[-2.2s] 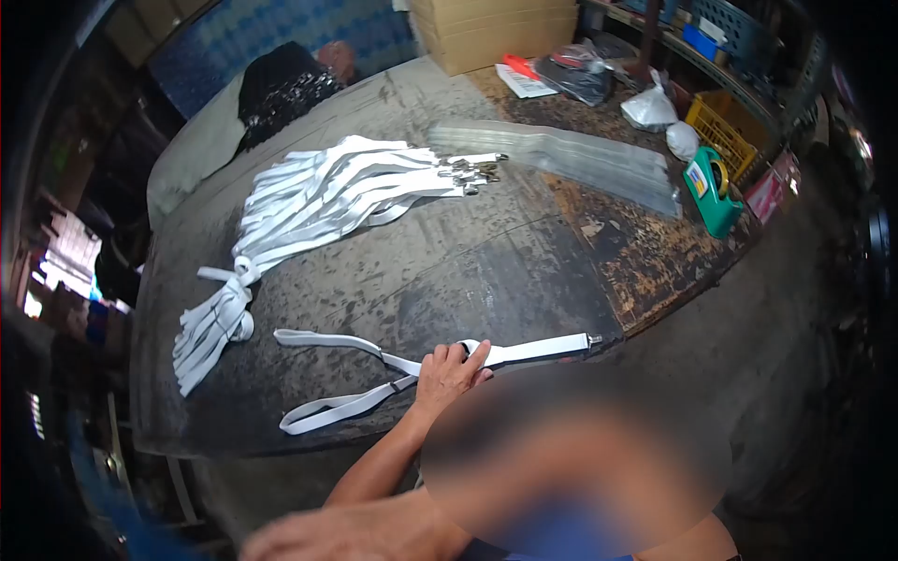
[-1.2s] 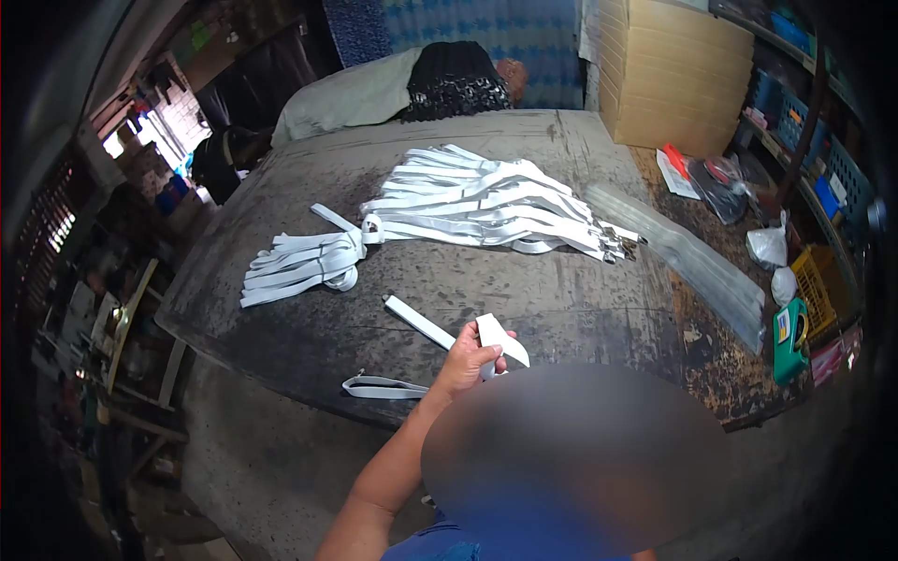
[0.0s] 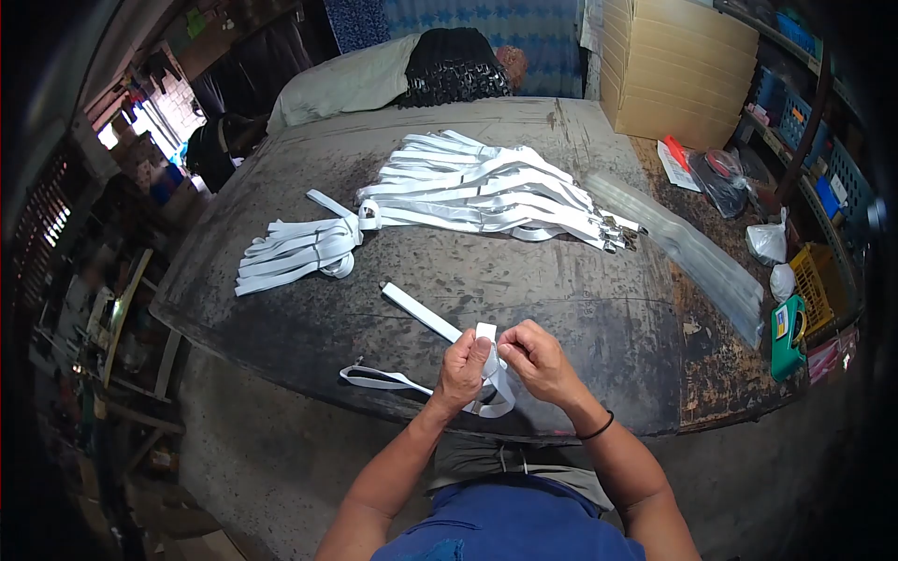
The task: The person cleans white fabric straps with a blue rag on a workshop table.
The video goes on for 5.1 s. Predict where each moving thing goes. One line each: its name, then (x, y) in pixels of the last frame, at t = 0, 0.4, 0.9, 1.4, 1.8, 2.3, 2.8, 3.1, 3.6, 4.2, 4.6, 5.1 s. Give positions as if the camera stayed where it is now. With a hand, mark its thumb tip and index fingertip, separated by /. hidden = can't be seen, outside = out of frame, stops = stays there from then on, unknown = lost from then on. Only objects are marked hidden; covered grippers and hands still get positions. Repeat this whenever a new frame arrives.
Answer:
white Y-shaped suspender strap: (488, 365) (492, 362) (482, 366) (486, 424) (486, 388) (549, 405) (551, 386) (556, 383) (538, 368) (521, 388) stops
left hand: (485, 338)/(489, 351) (489, 338)/(490, 349) (510, 365)/(493, 366) (541, 418)/(518, 403) (567, 415)/(533, 327) (485, 418)/(495, 360) (408, 414)/(416, 395) (404, 412)/(403, 399) (416, 373)/(404, 360) (404, 357)/(388, 351) (418, 345)/(412, 318) (515, 399)/(517, 379)
right hand: (501, 348)/(504, 346) (505, 345)/(507, 342) (540, 343)/(543, 358) (533, 443)/(544, 386) (576, 363)/(560, 327) (767, 232)/(760, 205) (761, 234)/(742, 197) (687, 278)/(682, 253) (697, 333)/(687, 318) (660, 359)/(674, 357) (668, 355)/(681, 350) (535, 385)/(535, 378)

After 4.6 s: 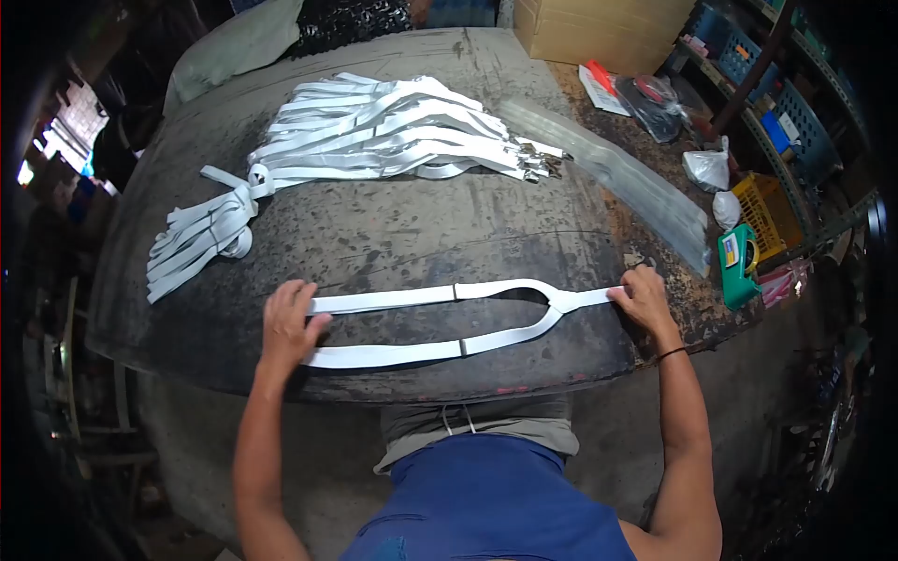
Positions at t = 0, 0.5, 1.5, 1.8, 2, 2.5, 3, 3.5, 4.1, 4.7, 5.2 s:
white Y-shaped suspender strap: (460, 348) (453, 349) (459, 348) (458, 349) (463, 346) (471, 345) (477, 342) (482, 340) (489, 339) (487, 340) (465, 345)
left hand: (329, 320)/(315, 291) (447, 362)/(444, 341) (449, 362)/(445, 342) (450, 362)/(445, 342) (444, 362)/(439, 341) (441, 362)/(437, 342) (439, 362)/(436, 342) (441, 363)/(437, 341) (481, 358)/(479, 335) (476, 352)/(476, 332) (396, 375)/(409, 343)
right hand: (612, 292)/(626, 285) (466, 345)/(464, 336) (468, 357)/(464, 333) (468, 360)/(464, 339) (479, 357)/(476, 337) (491, 351)/(489, 334) (497, 348)/(495, 333) (504, 347)/(505, 330) (498, 344)/(502, 325) (497, 342)/(505, 329) (496, 342)/(507, 331)

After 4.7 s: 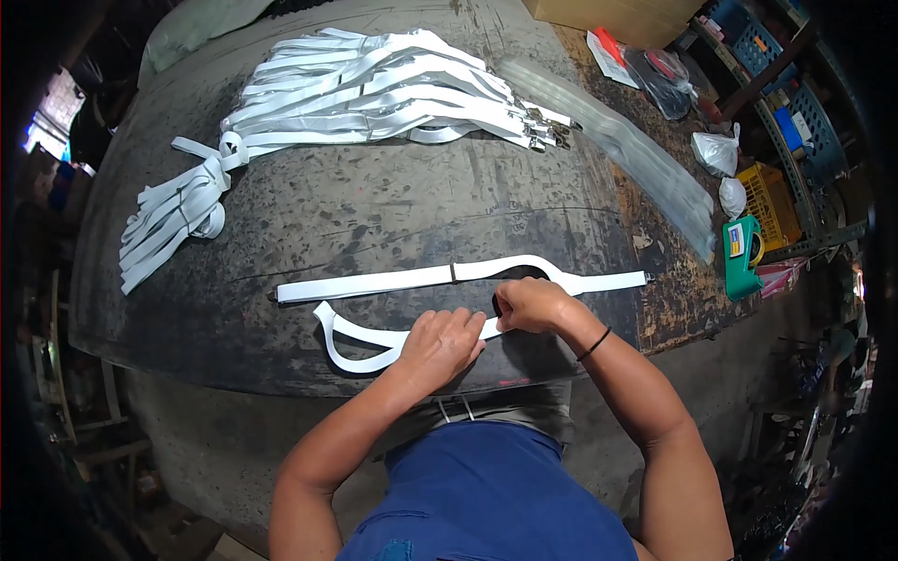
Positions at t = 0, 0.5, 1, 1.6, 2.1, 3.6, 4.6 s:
white Y-shaped suspender strap: (490, 328) (466, 336) (454, 337) (453, 342) (427, 347) (411, 340) (404, 365)
left hand: (478, 343)/(478, 322) (391, 372)/(405, 336) (345, 368)/(352, 347) (345, 395)/(338, 375) (334, 420)/(327, 385) (296, 380)/(287, 375) (287, 388)/(282, 390)
right hand: (499, 330)/(507, 315) (499, 330)/(510, 317) (499, 329)/(514, 316) (506, 326)/(519, 312) (505, 319)/(517, 308) (490, 300)/(496, 290) (449, 290)/(450, 254)

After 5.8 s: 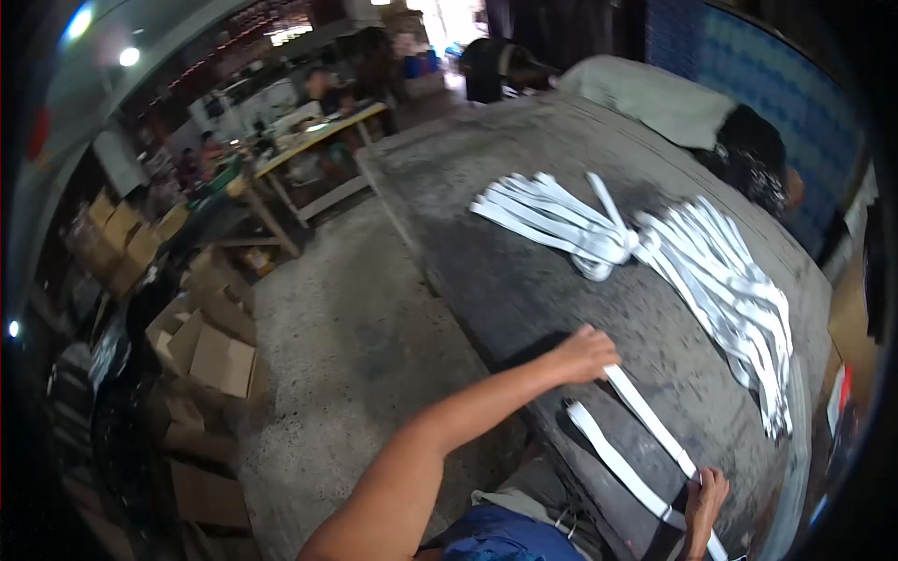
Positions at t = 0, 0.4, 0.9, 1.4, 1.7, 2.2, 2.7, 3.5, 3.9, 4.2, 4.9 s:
white Y-shaped suspender strap: (666, 442) (688, 460) (681, 462) (676, 459) (675, 461) (680, 459) (676, 461) (688, 464) (690, 465) (690, 469) (696, 479)
left hand: (601, 378)/(612, 362) (668, 457)/(692, 431) (666, 458)/(672, 447) (669, 460)/(674, 452) (666, 463)/(673, 451) (668, 462)/(676, 449) (669, 465)/(673, 455) (675, 466)/(685, 453) (674, 457)/(685, 446) (670, 450)/(681, 441) (683, 476)/(700, 467)
right hand: (692, 486)/(703, 470) (756, 511)/(763, 503) (719, 479)/(722, 470) (685, 464)/(685, 459) (677, 463)/(677, 458) (685, 464)/(682, 465) (683, 462)/(683, 459) (694, 473)/(705, 452) (686, 479)/(694, 469) (688, 484)/(698, 473) (725, 500)/(740, 486)

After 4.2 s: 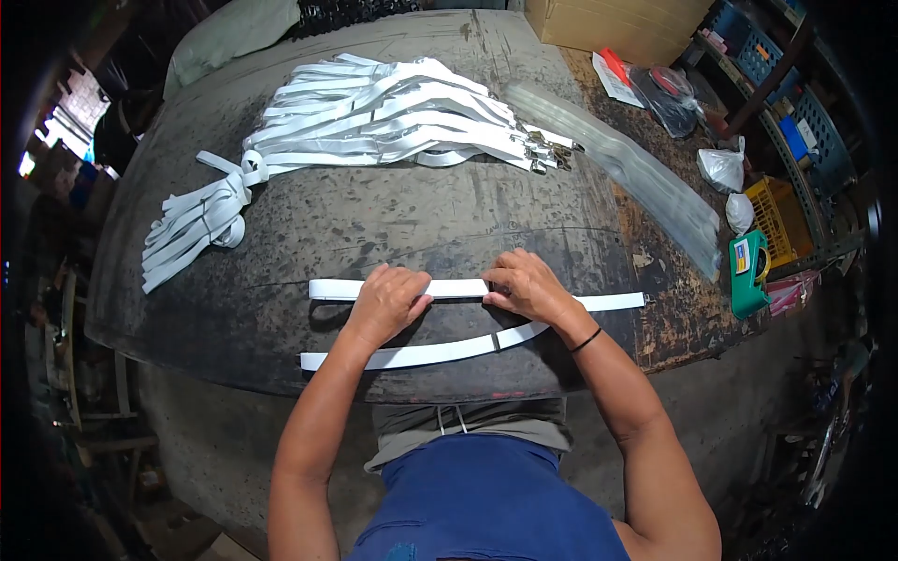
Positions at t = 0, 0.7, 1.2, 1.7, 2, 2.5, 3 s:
white Y-shaped suspender strap: (471, 289) (491, 288) (491, 287) (485, 288) (486, 289) (492, 287) (499, 286)
left hand: (426, 297)/(424, 281) (474, 299)/(480, 277) (476, 298)/(477, 279) (475, 299)/(476, 282) (473, 300)/(476, 283) (491, 291)/(487, 280) (496, 287)/(487, 283)
right hand: (489, 299)/(487, 281) (551, 273)/(551, 248) (558, 274)/(550, 261) (497, 301)/(497, 278) (498, 302)/(499, 281) (502, 298)/(507, 279) (502, 291)/(508, 283)

